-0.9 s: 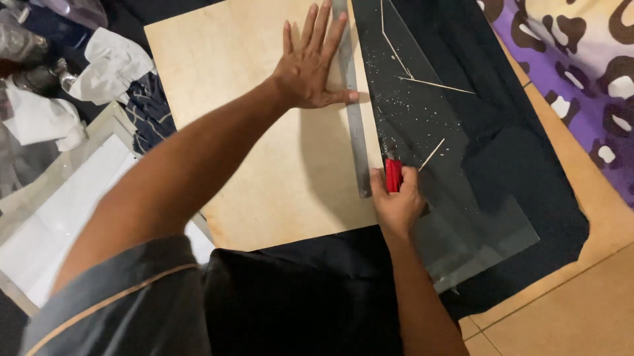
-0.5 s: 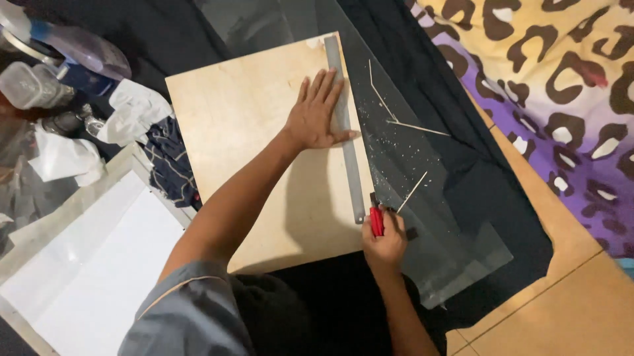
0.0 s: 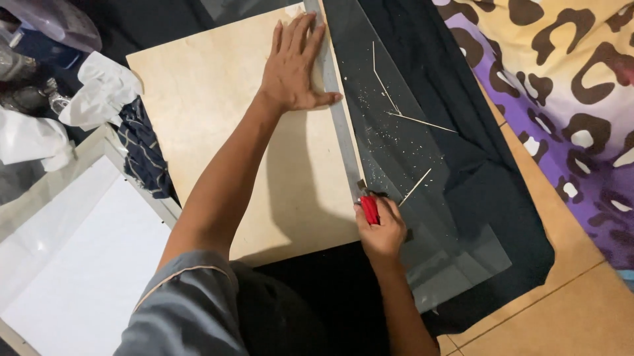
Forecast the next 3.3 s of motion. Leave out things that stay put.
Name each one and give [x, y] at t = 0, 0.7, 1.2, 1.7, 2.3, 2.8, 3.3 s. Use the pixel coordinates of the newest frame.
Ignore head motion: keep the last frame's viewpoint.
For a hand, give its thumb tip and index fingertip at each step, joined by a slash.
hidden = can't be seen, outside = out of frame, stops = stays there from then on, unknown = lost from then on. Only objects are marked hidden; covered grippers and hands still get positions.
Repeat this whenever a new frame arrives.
red utility knife: [369, 207] [384, 199] [384, 196] [369, 206] [368, 207] [365, 211] [362, 212]
right hand: [359, 207]/[371, 197] [365, 199]/[379, 203] [367, 196]/[377, 198] [357, 200]/[372, 196] [357, 201]/[371, 196] [360, 207]/[374, 199] [356, 208]/[373, 198]

